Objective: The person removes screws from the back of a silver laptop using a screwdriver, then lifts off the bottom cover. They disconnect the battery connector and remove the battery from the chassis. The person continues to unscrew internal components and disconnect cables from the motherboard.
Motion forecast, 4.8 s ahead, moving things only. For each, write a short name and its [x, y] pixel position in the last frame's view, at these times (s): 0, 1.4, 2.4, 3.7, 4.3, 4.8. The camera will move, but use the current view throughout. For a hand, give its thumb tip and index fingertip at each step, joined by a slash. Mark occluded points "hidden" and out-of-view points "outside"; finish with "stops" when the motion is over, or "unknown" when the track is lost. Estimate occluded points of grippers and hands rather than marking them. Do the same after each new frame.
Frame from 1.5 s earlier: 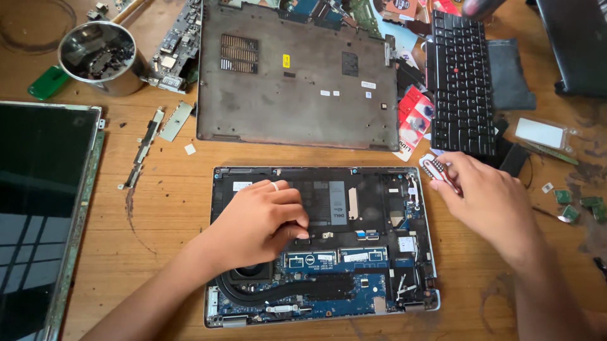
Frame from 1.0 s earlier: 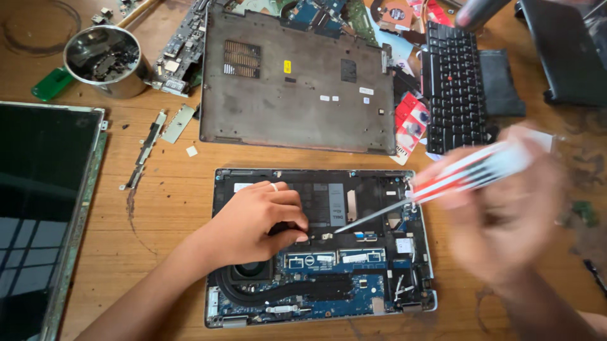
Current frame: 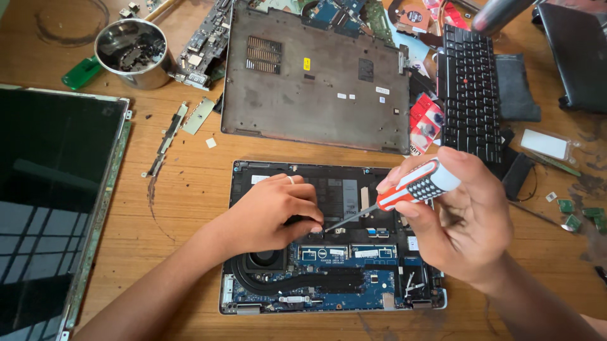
screwdriver with stars-and-stripes handle: [396, 196] [469, 205] [470, 207] [470, 210] [469, 205] [483, 193]
left hand: [316, 233]/[316, 227] [313, 231]/[312, 225] [323, 308]/[310, 239] [313, 227]/[308, 228] [242, 277]/[223, 237] [246, 291]/[223, 229]
right hand: [408, 206]/[453, 151] [457, 201]/[458, 170] [455, 206]/[455, 173] [452, 206]/[453, 174] [457, 203]/[462, 179] [390, 244]/[391, 228]

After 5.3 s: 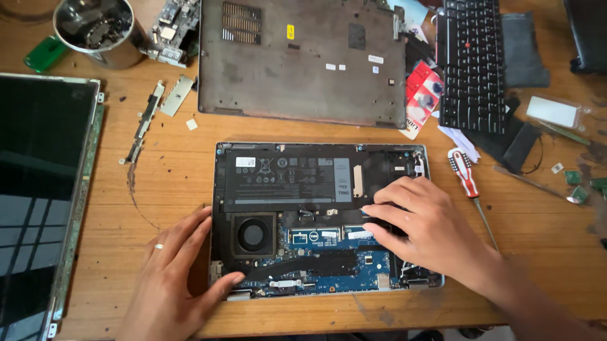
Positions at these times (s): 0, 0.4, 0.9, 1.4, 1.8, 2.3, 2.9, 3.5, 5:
screwdriver with stars-and-stripes handle: [470, 189] [470, 189] [470, 189] [470, 189] [470, 189] [470, 189] [470, 189] [485, 175] [388, 158]
left hand: [239, 276]/[208, 216] [234, 245]/[213, 193] [277, 212]/[281, 156] [279, 214]/[279, 155] [273, 212]/[280, 150] [278, 203]/[283, 152] [276, 210]/[282, 160] [276, 205]/[282, 155] [319, 210]/[321, 198]
right hand: [368, 227]/[370, 213] [368, 228]/[371, 213] [399, 201]/[394, 191] [395, 203]/[391, 193] [393, 200]/[389, 190] [364, 183]/[363, 153] [356, 168]/[357, 147] [462, 169]/[485, 163] [372, 170]/[363, 125]

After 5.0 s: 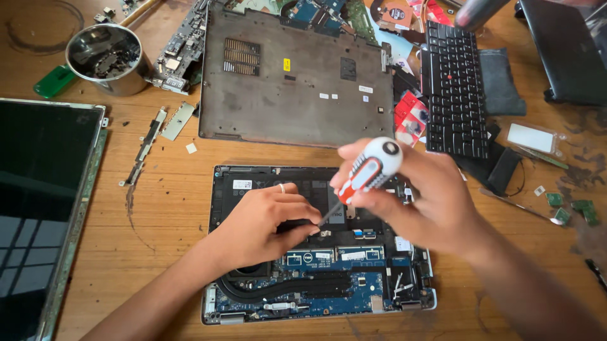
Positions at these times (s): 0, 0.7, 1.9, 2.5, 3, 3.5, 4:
screwdriver with stars-and-stripes handle: [353, 187] [355, 234] [365, 231] [363, 217] [365, 182] [410, 128] [411, 129]
left hand: [313, 234]/[314, 222] [301, 240]/[318, 231] [326, 244]/[314, 232] [324, 245]/[324, 229] [324, 231]/[322, 214] [312, 232]/[313, 218] [230, 207]/[225, 203]
right hand: [358, 195]/[349, 156] [340, 252]/[335, 228] [325, 255]/[331, 232] [318, 244]/[317, 225] [335, 215]/[331, 194] [380, 161]/[372, 144] [382, 155]/[380, 140]

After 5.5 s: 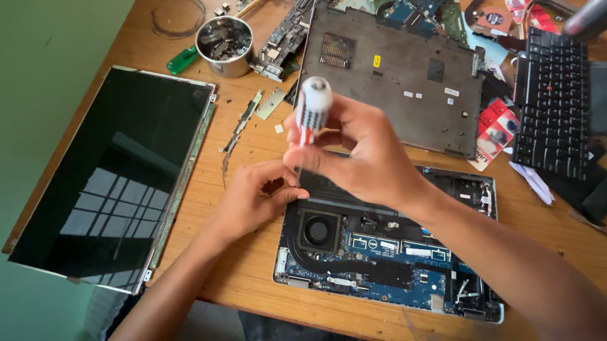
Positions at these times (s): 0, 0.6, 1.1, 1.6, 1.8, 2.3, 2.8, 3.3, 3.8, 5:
screwdriver with stars-and-stripes handle: [306, 134] [303, 138] [304, 142] [294, 147] [300, 166] [290, 151] [314, 149] [372, 100] [429, 102] [579, 196]
left hand: [305, 194]/[290, 186] [298, 190]/[301, 183] [301, 192]/[301, 181] [295, 189]/[297, 187] [301, 191]/[287, 186] [302, 191]/[292, 185] [305, 191]/[295, 175] [298, 197]/[301, 192] [329, 196]/[326, 188] [371, 231]/[366, 209]
right hand: [289, 159]/[286, 127] [298, 159]/[271, 117] [294, 171]/[280, 117] [307, 145]/[280, 141] [291, 195]/[292, 180] [290, 194]/[293, 167] [291, 183]/[291, 166] [341, 138]/[338, 99] [378, 142]/[378, 114] [455, 226]/[464, 219]

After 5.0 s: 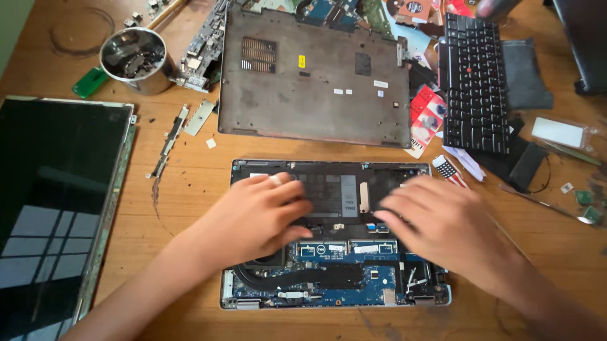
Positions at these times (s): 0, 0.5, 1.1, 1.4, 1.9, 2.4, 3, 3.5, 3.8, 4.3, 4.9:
flat black Dell laptop battery: [313, 194] [310, 186] [305, 157] [298, 137] [118, 128] [120, 228] [139, 223] stops
left hand: [305, 235]/[299, 214] [313, 225]/[306, 215] [245, 158]/[234, 127] [254, 169]/[240, 140] [82, 195]/[85, 170] [87, 278]/[91, 275] [163, 306]/[133, 334] [238, 316]/[201, 303] [247, 263]/[215, 266] [282, 251]/[273, 226] [208, 242]/[203, 235]
right hand: [384, 216]/[391, 208] [338, 229]/[338, 195] [351, 148]/[346, 137] [353, 131]/[352, 121] [392, 125]/[380, 114] [449, 189]/[438, 183] [453, 210]/[451, 206] [431, 246]/[444, 212] [432, 227]/[435, 219] [380, 242]/[382, 230] [468, 205]/[480, 186]

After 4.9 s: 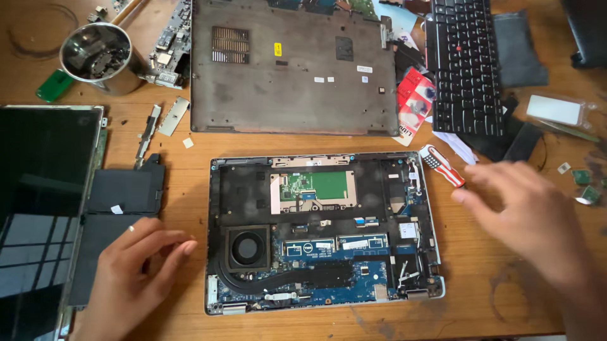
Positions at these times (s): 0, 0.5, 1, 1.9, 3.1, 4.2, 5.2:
screwdriver with stars-and-stripes handle: [456, 180] [486, 163] [583, 169] [567, 219] [583, 228] [515, 194] [529, 209]
left hand: [189, 244]/[184, 236] [195, 258]/[195, 249] [195, 263]/[197, 253] [196, 262]/[191, 253] [196, 263]/[192, 254] [232, 287]/[224, 284] [263, 308]/[255, 301]
right hand: [460, 192]/[472, 171] [494, 179]/[500, 161] [570, 172]/[565, 170] [528, 194]/[537, 207] [537, 207]/[527, 212] [529, 193]/[512, 200] [487, 189]/[490, 189]

